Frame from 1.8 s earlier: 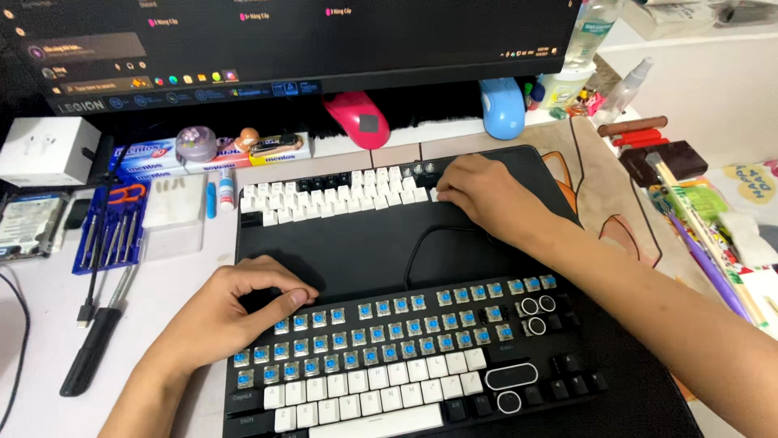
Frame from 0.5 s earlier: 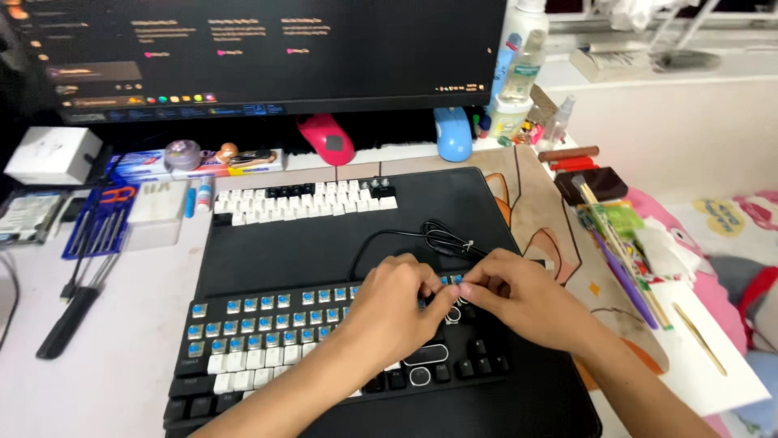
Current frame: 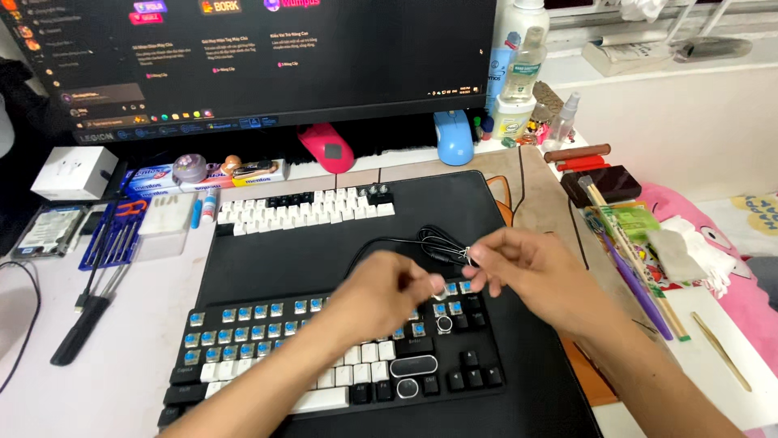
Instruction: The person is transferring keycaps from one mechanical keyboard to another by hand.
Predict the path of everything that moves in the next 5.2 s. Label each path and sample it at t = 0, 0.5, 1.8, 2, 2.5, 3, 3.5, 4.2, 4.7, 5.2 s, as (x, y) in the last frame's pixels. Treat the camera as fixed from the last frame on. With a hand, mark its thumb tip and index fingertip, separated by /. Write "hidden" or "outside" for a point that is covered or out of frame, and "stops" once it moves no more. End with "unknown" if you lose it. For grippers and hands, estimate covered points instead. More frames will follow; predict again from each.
round silver-rimmed keycap: (439, 293) hidden (404, 199) stops
round silver-rimmed keycap: (470, 255) hidden (417, 197) stops
round silver-rimmed keycap: (444, 324) (444, 324) (444, 324) (449, 325) hidden hidden hidden (404, 208) stops
small black keycap: (473, 303) (473, 303) (471, 306) (471, 307) (441, 201) (430, 198) stops
left hand: (435, 284)/(428, 294) (407, 201)/(404, 196) (459, 344)/(452, 316) (454, 336)/(450, 335) (458, 332)/(451, 335) (391, 227)/(392, 221) (398, 212)/(399, 221) (445, 343)/(435, 279) (462, 422)/(432, 297) (425, 273)/(437, 278)
right hand: (475, 254)/(464, 259) (428, 201)/(423, 192) (456, 307)/(474, 307) (470, 302)/(480, 309) (434, 209)/(445, 207) (430, 200)/(437, 197) (483, 273)/(486, 278) (466, 337)/(462, 318) (495, 315)/(486, 288) (428, 282)/(428, 273)

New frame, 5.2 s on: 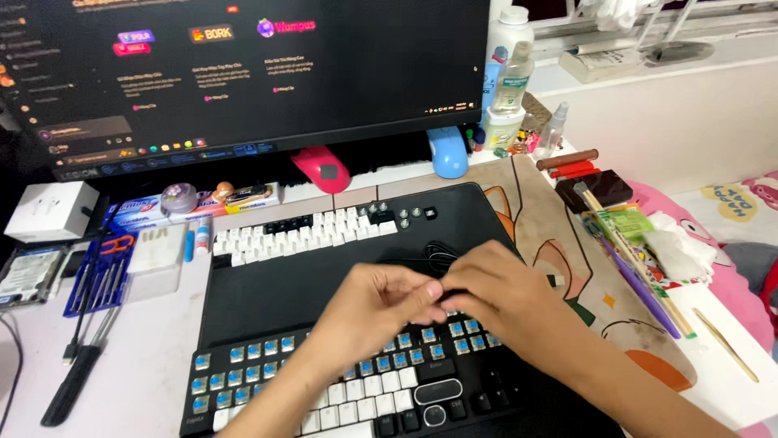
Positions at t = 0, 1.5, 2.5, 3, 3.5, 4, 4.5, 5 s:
black Caps Lock keycap: hidden hidden (189, 425) (180, 419) (218, 281) (213, 266) (213, 270) (208, 274)
white keycap: hidden hidden (219, 415) (200, 414) (242, 281) (236, 271) (234, 267) (224, 272)
left hand: (440, 291)/(451, 295) (339, 265)/(341, 260) (192, 436)/(196, 419) (177, 426)/(179, 417) (215, 286)/(212, 277) (215, 279)/(207, 260) (212, 280)/(196, 252) (220, 322)/(217, 323)
right hand: (444, 300)/(443, 291) (441, 225)/(443, 219) (221, 433)/(224, 405) (202, 421)/(210, 400) (250, 284)/(252, 277) (243, 270)/(243, 268) (241, 268)/(239, 266) (235, 421)/(243, 390)

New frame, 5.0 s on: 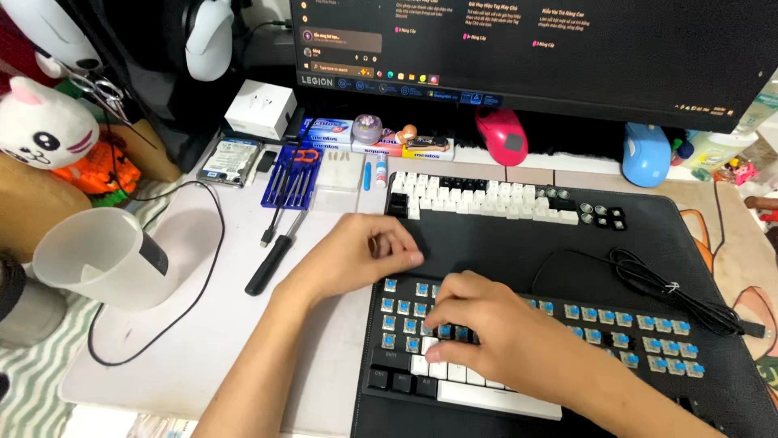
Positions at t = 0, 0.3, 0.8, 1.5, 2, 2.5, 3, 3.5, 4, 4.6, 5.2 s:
white keycap: (429, 347) (430, 346) (444, 281) (425, 246) (421, 230) (424, 239) (423, 253) (420, 254) (428, 217) stops
white keycap: (447, 350) (447, 350) (447, 350) (448, 350) (448, 350) (466, 260) (439, 245) (432, 249) (440, 216) stops
left hand: (421, 261)/(416, 261) (422, 282)/(422, 281) (427, 260)/(431, 269) (426, 251)/(427, 245) (420, 239)/(418, 229) (422, 245)/(428, 235) (417, 248)/(426, 238) (392, 220)/(402, 216) (391, 226)/(401, 221) (398, 228)/(405, 230) (426, 269)/(418, 280)
right hand: (428, 356)/(425, 330) (431, 360)/(433, 345) (446, 296)/(451, 276) (451, 358)/(455, 357) (451, 364)/(465, 351) (467, 270)/(474, 262) (445, 253)/(445, 245) (426, 257)/(421, 248) (439, 221)/(435, 215) (448, 271)/(444, 273) (476, 362)/(491, 356)

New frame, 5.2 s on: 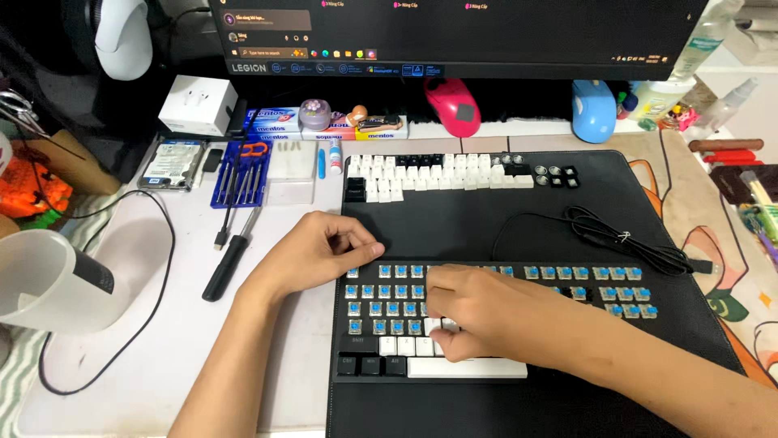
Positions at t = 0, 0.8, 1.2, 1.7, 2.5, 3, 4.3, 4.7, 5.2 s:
white keycap: (433, 326) (410, 196) stops
white keycap: (449, 328) (449, 328) (449, 328) (448, 326) (441, 224) (421, 191) stops
white keycap: (467, 328) (467, 328) (467, 328) (467, 328) (467, 328) (467, 328) (465, 306) (436, 192) (433, 192)
right hand: (442, 335)/(455, 326) (417, 203)/(427, 198) (419, 195)/(424, 197) (454, 335)/(457, 334) (450, 230)/(453, 222) (429, 200)/(440, 195) (469, 317)/(472, 306) (441, 199)/(452, 200) (443, 198)/(454, 202)

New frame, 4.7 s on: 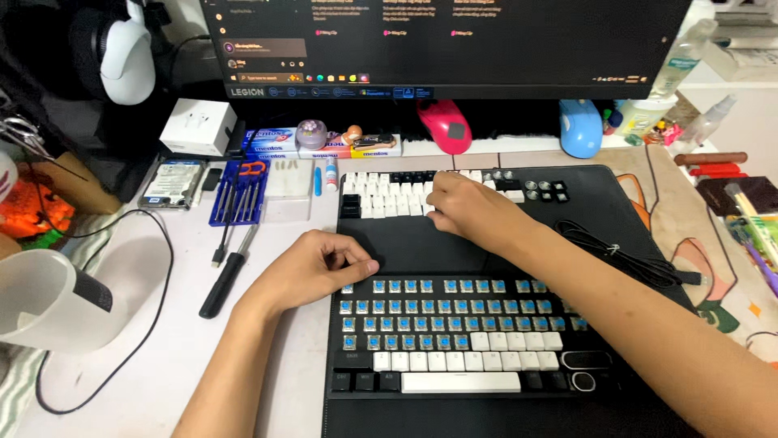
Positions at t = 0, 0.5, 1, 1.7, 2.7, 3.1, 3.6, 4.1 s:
white keycap: (479, 341) (479, 341) (478, 342) (471, 264) (440, 210) stops
right hand: (434, 216)/(445, 216) (436, 215)/(447, 219) (483, 342)/(477, 343) (476, 272)/(479, 268) (451, 214)/(449, 213) (453, 216)/(457, 217) (515, 354)/(516, 342) (503, 342)/(518, 346)

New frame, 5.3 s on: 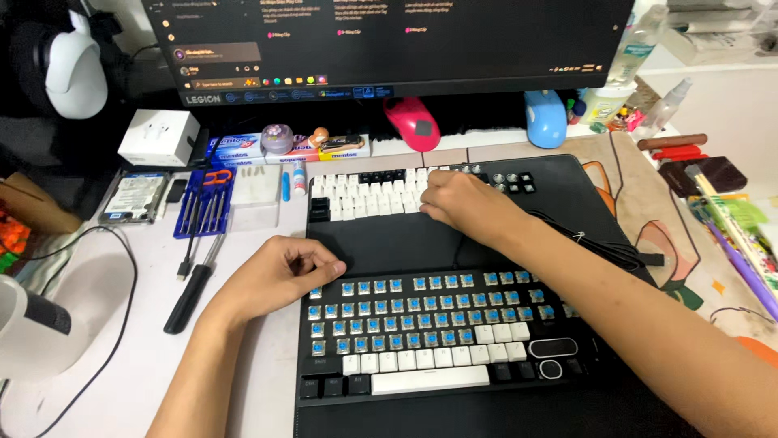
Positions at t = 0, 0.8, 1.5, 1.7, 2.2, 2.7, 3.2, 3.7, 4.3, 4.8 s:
white keycap: (484, 335) (482, 334) (460, 224) (441, 207) (433, 205) stops
white keycap: (502, 332) (502, 332) (502, 332) (502, 332) (502, 332) (502, 332) (498, 332) (500, 334) (505, 319) (451, 203)
right hand: (426, 210)/(436, 209) (493, 336)/(494, 332) (470, 228)/(468, 225) (451, 213)/(454, 212) (442, 207)/(440, 208) (477, 239)/(471, 242) (503, 340)/(508, 338) (515, 337)/(523, 334) (513, 322)/(507, 310) (460, 209)/(461, 207)

